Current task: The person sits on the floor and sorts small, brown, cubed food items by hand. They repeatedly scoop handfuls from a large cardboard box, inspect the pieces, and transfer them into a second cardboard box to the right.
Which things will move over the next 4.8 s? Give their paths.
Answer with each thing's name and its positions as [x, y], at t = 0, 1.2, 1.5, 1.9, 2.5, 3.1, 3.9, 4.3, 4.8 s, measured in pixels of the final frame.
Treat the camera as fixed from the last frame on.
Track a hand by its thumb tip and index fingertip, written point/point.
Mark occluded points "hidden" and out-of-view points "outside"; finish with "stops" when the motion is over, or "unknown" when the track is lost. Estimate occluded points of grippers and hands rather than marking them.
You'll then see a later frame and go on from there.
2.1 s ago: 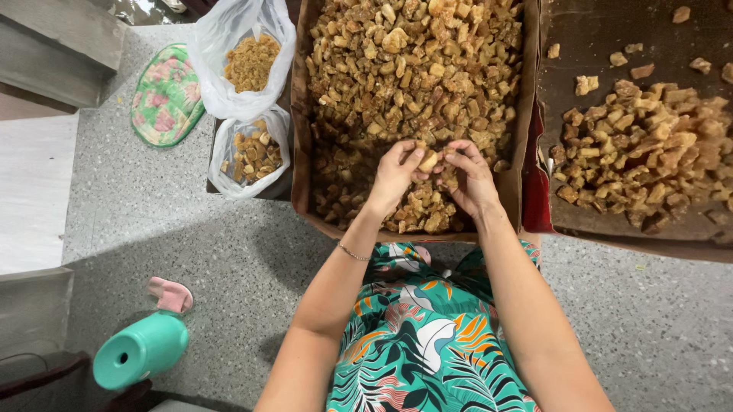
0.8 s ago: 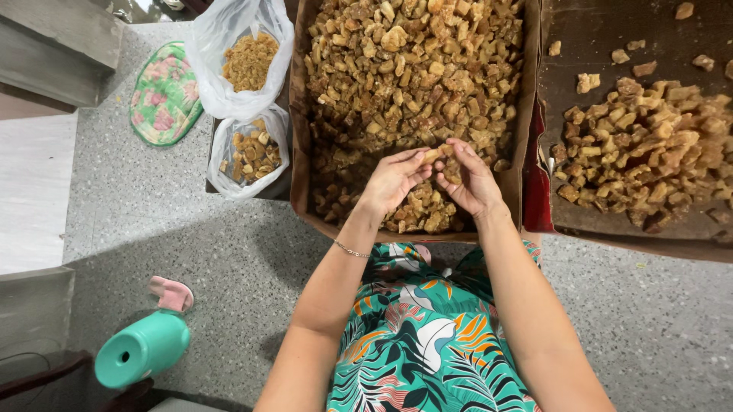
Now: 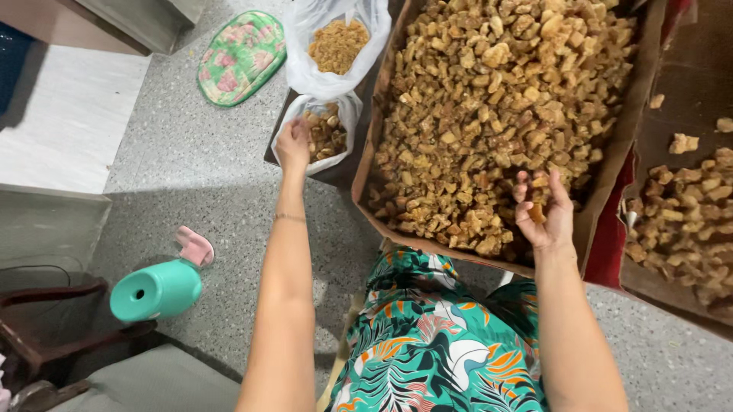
handful of brown food cubes: hidden hidden [470, 177] [491, 181] [531, 186] [533, 184] [528, 187] [532, 193] [548, 190]
left hand: [304, 117]/[298, 116] [537, 188]/[539, 145] [497, 193]/[493, 164] [491, 194]/[512, 158] [517, 162]/[518, 154] [501, 162]/[503, 150] [520, 157]/[529, 158] [544, 158]/[557, 151] [494, 156]/[494, 148]
right hand: [558, 173]/[541, 177] outside [623, 150]/[619, 154] [578, 171]/[548, 160] [588, 175]/[541, 157] [596, 174]/[542, 152] [562, 172]/[539, 155] [575, 171]/[533, 163] [587, 173]/[560, 165]

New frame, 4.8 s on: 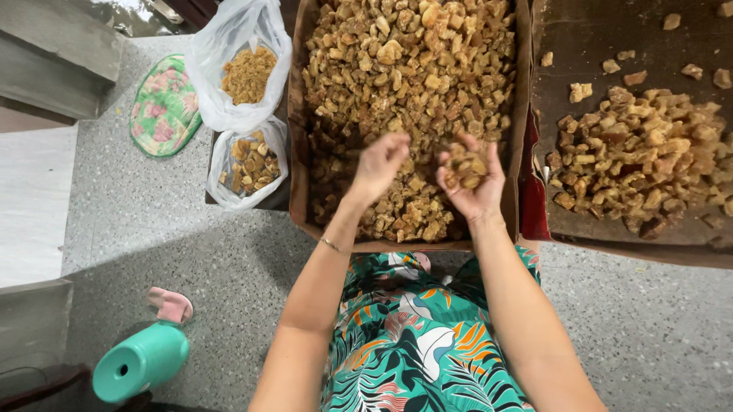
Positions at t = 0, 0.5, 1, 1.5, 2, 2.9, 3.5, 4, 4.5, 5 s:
handful of brown food cubes: [465, 167] [463, 165] [459, 165] [457, 173] [451, 171] [448, 175] [668, 118] hidden hidden hidden
handful of brown food cubes: hidden hidden hidden hidden hidden hidden hidden hidden [395, 202] [407, 182]
left hand: [406, 147]/[408, 138] [428, 211]/[421, 193] [414, 188]/[418, 168] [437, 177]/[456, 148] [426, 150]/[428, 127] [401, 145]/[401, 124] [429, 227]/[412, 171] [418, 221]/[417, 186] [415, 221]/[413, 196] [411, 172]/[417, 161]
right hand: [494, 142]/[469, 141] [491, 145]/[467, 133] [478, 149]/[458, 139] [486, 145]/[450, 139] [483, 143]/[448, 137] [467, 148]/[446, 148] outside/[705, 104] [492, 124]/[482, 122] [474, 149]/[458, 143] [474, 146]/[455, 139]

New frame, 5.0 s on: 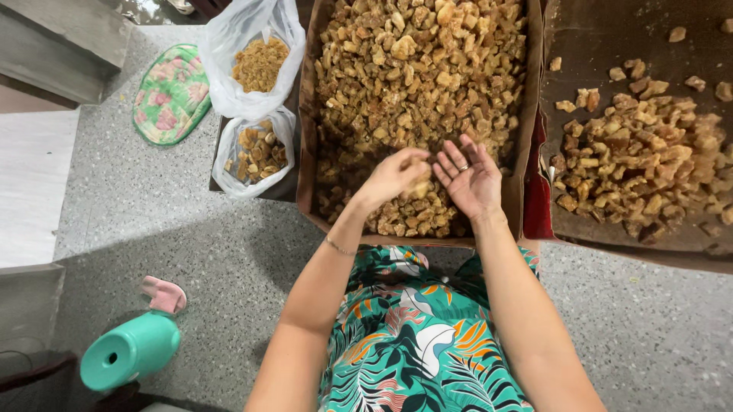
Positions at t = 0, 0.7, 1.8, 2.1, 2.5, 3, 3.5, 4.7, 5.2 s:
handful of brown food cubes: [415, 177] [434, 161] [457, 168] [459, 165] [456, 168] [446, 170] [449, 170] [440, 179] [452, 174]
left hand: [420, 168]/[426, 157] [412, 128]/[434, 133] [428, 122]/[438, 133] [430, 158]/[434, 159] [430, 154]/[442, 150] [409, 124]/[431, 130] [444, 151]/[452, 123] [431, 154]/[434, 146] [438, 151]/[449, 144]
right hand: [483, 145]/[464, 138] [475, 143]/[444, 138] [485, 141]/[449, 134] [479, 147]/[458, 133] [482, 146]/[454, 137] [489, 147]/[451, 139] [478, 146]/[447, 141] [452, 153]/[436, 155] [460, 151]/[445, 154]

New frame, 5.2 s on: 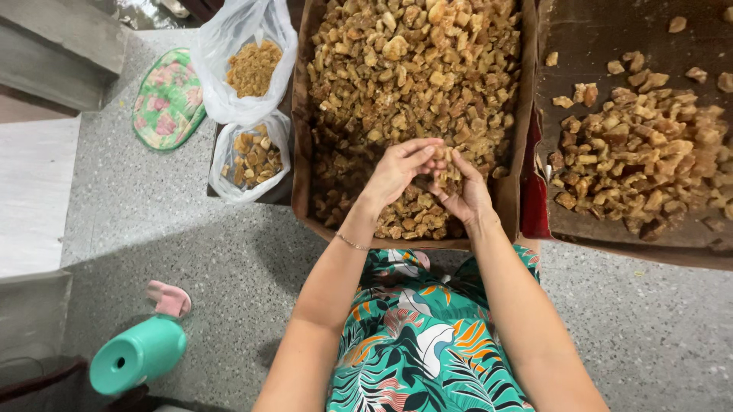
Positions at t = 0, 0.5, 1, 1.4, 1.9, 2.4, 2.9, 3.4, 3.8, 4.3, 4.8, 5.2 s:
handful of brown food cubes: [448, 173] [455, 165] [678, 142] hidden hidden hidden hidden hidden hidden hidden hidden hidden
handful of brown food cubes: hidden hidden hidden hidden [444, 168] [464, 171] [464, 171] [465, 171] [469, 167] [483, 161] [466, 166] [486, 161]
left hand: [433, 150]/[443, 142] [423, 152]/[430, 136] [444, 224]/[444, 187] [437, 225]/[444, 197] [443, 160]/[449, 150] [456, 143]/[469, 124] [440, 158]/[449, 148] [449, 160]/[473, 140] [422, 159]/[438, 148] [427, 187]/[429, 172] [440, 162]/[453, 141] [454, 221]/[464, 199]
right hand: [455, 149]/[441, 153] [473, 140]/[452, 141] outside/[716, 108] [547, 109]/[536, 121] [480, 142]/[452, 137] [495, 140]/[452, 135] [506, 141]/[452, 130] [489, 141]/[453, 130] [497, 141]/[472, 130] [513, 142]/[494, 127] [496, 141]/[466, 128] [518, 141]/[497, 127]

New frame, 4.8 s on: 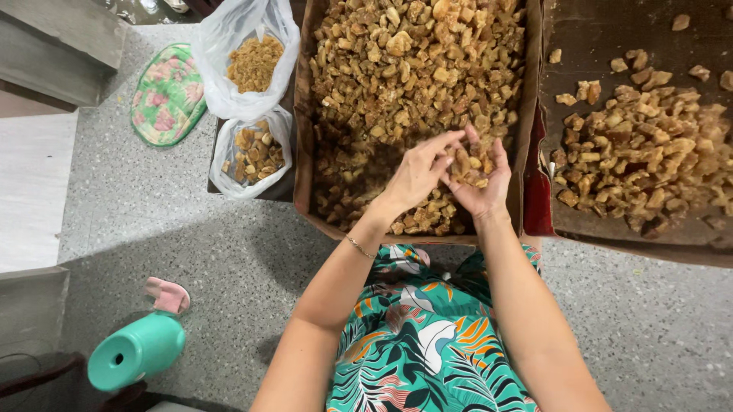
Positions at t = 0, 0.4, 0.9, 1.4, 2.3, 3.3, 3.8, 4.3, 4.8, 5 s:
handful of brown food cubes: [471, 165] [490, 160] [479, 161] [469, 162] [466, 171] [464, 166] [465, 168] [477, 163] [685, 113] [690, 135]
left hand: [445, 160]/[458, 139] [457, 219]/[468, 198] [424, 202]/[430, 183] [407, 139]/[430, 148] [463, 151]/[479, 134] [436, 135]/[445, 119] [445, 145]/[449, 127] [432, 184]/[434, 170] [383, 218]/[354, 177] [389, 226]/[364, 186]
right hand: [501, 140]/[471, 126] [523, 140]/[503, 126] [511, 139]/[487, 125] [498, 138]/[469, 127] [485, 143]/[458, 137] [491, 142]/[463, 131] [494, 142]/[465, 128] [499, 141]/[473, 132] outside/[698, 95] outside

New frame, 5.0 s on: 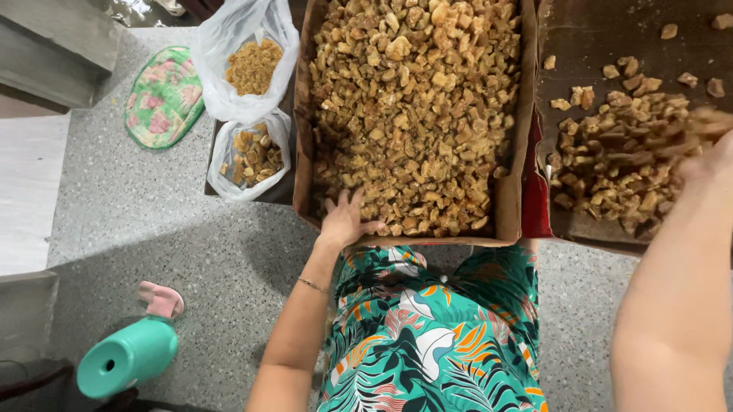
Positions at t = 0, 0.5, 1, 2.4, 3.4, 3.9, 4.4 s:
left hand: [384, 227]/[359, 187] [388, 213]/[359, 193] [451, 187]/[457, 156] [425, 151]/[429, 149] [445, 184]/[455, 166] [430, 158]/[434, 152] [458, 173]/[460, 152]
right hand: outside [478, 126]/[465, 132] [477, 147]/[459, 140] [443, 155]/[437, 150] [475, 147]/[446, 130] [451, 150]/[432, 152] [477, 146]/[460, 147]

